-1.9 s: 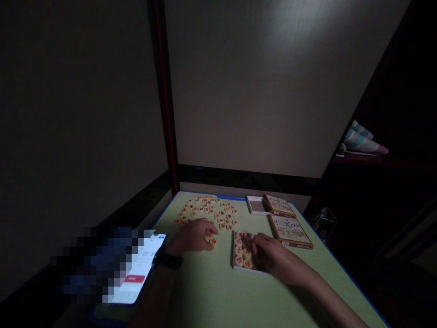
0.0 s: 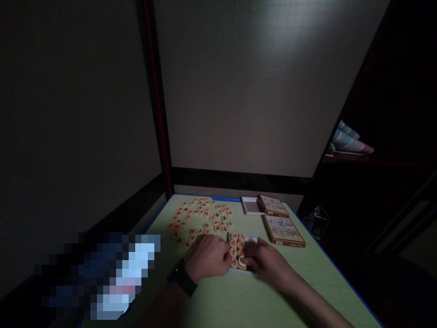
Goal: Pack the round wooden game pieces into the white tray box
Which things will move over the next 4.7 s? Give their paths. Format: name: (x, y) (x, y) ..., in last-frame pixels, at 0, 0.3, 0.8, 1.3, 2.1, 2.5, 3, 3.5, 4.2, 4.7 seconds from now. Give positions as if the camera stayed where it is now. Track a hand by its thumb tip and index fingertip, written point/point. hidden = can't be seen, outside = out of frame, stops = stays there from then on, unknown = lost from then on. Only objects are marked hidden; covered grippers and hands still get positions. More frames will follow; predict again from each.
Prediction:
left hand: (227, 255)/(225, 261) (227, 255)/(226, 261) (228, 254)/(228, 259) (227, 254)/(226, 260) (227, 250)/(225, 254) (227, 249)/(226, 252) (226, 248)/(226, 252) (205, 226)/(209, 223) (197, 224)/(199, 226) (191, 218)/(197, 214)
right hand: (244, 260)/(247, 266) (245, 259)/(244, 263) (246, 260)/(244, 266) (249, 253)/(248, 261) (251, 239)/(249, 245) (250, 239)/(248, 246) (251, 240)/(248, 247) (246, 223)/(241, 228) (214, 217)/(209, 219) (212, 219)/(208, 222)

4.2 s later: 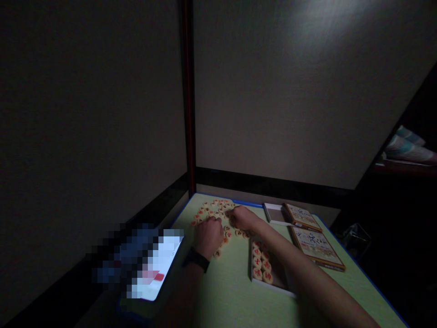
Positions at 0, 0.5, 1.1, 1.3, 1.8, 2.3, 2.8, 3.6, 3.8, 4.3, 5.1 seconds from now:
left hand: (219, 225)/(219, 227) (213, 218)/(218, 215) (216, 218)/(220, 216) (217, 220)/(221, 219) (214, 216)/(216, 217) (214, 224)/(216, 226) (219, 226)/(218, 228) (244, 244)/(244, 248) (245, 246)/(244, 249) (244, 244)/(243, 247) (225, 216)/(231, 218)
right hand: (235, 220)/(230, 222) (233, 222)/(229, 224) (234, 222)/(229, 223) (234, 224)/(229, 226) (240, 221)/(232, 223) (260, 226)/(252, 227) (253, 219)/(248, 212) (230, 208)/(227, 211) (230, 209)/(227, 211) (217, 205)/(217, 203) (221, 203)/(219, 198)

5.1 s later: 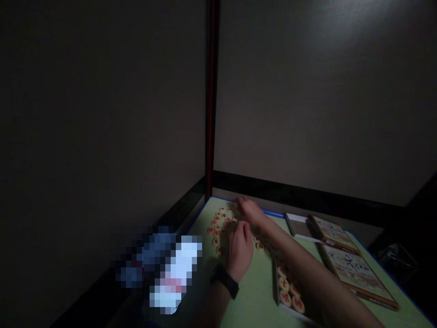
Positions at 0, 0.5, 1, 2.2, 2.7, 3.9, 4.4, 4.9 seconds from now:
round wooden piece with dark character: (238, 202) (281, 235) (314, 255) (302, 268) (299, 266) (299, 268) stops
left hand: (245, 226)/(251, 228) (282, 230)/(281, 235) (300, 249)/(296, 251) (280, 243)/(284, 251) (282, 254)/(284, 267) (282, 254)/(283, 265) (271, 241)/(275, 249) (241, 221)/(245, 222)
right hand: (239, 210)/(236, 204) (281, 242)/(275, 233) (315, 260)/(305, 248) (306, 272)/(301, 269) (298, 271)/(294, 272) (302, 274)/(291, 267) (311, 273)/(298, 262) (312, 256)/(300, 253)

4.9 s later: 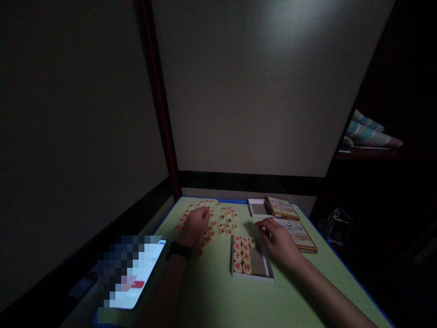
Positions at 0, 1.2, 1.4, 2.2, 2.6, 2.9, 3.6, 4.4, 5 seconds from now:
left hand: (205, 213)/(210, 214) (195, 233)/(197, 233) (195, 233)/(197, 233) (187, 211)/(191, 213) (219, 222)/(218, 226) (223, 230)/(224, 234) (223, 231)/(225, 234) (238, 234)/(236, 239) (235, 233)/(235, 238)
right hand: (261, 229)/(253, 229) (258, 243)/(248, 236) (256, 247)/(248, 242) (254, 241)/(248, 238) (245, 212)/(239, 214) (223, 211)/(223, 207) (213, 207)/(214, 202) (263, 246)/(255, 241) (262, 242)/(256, 243)

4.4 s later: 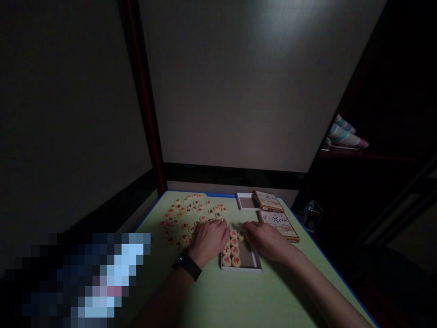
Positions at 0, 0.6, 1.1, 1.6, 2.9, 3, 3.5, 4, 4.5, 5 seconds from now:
round wooden piece with dark character: hidden hidden hidden hidden hidden hidden (200, 206) (212, 218) (214, 218) (239, 225)
left hand: (227, 227)/(225, 233) (225, 227)/(224, 231) (225, 226)/(223, 232) (224, 226)/(223, 232) (194, 216)/(203, 214) (193, 215)/(202, 214) (195, 213)/(201, 213) (206, 227)/(213, 230) (211, 228)/(214, 226) (238, 230)/(239, 226)
right hand: (251, 238)/(243, 234) (250, 235)/(244, 235) (250, 237)/(243, 233) (252, 236)/(242, 227) (254, 228)/(245, 226) (255, 228)/(245, 225) (255, 229)/(245, 226) (255, 228)/(245, 226) (254, 228)/(245, 226) (240, 233)/(233, 221)

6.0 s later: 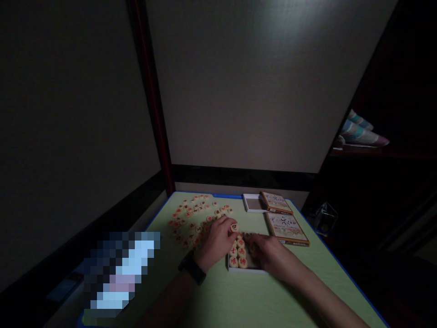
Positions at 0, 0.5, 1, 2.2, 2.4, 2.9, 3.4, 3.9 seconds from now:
round wooden piece with dark character: (234, 227) (234, 229) (235, 229) (236, 230) (236, 230) (241, 235) (249, 239) (250, 246)
left hand: (233, 232)/(238, 226) (234, 233)/(238, 228) (234, 233)/(239, 229) (235, 234)/(240, 230) (236, 234)/(241, 230) (243, 240)/(239, 233) (248, 238)/(242, 238) (232, 231)/(232, 235)
right hand: (261, 253)/(250, 253) (260, 257)/(248, 255) (262, 251)/(250, 253) (251, 246)/(250, 250) (252, 245)/(249, 250) (247, 243)/(241, 235) (252, 241)/(245, 243) (255, 248)/(248, 248)

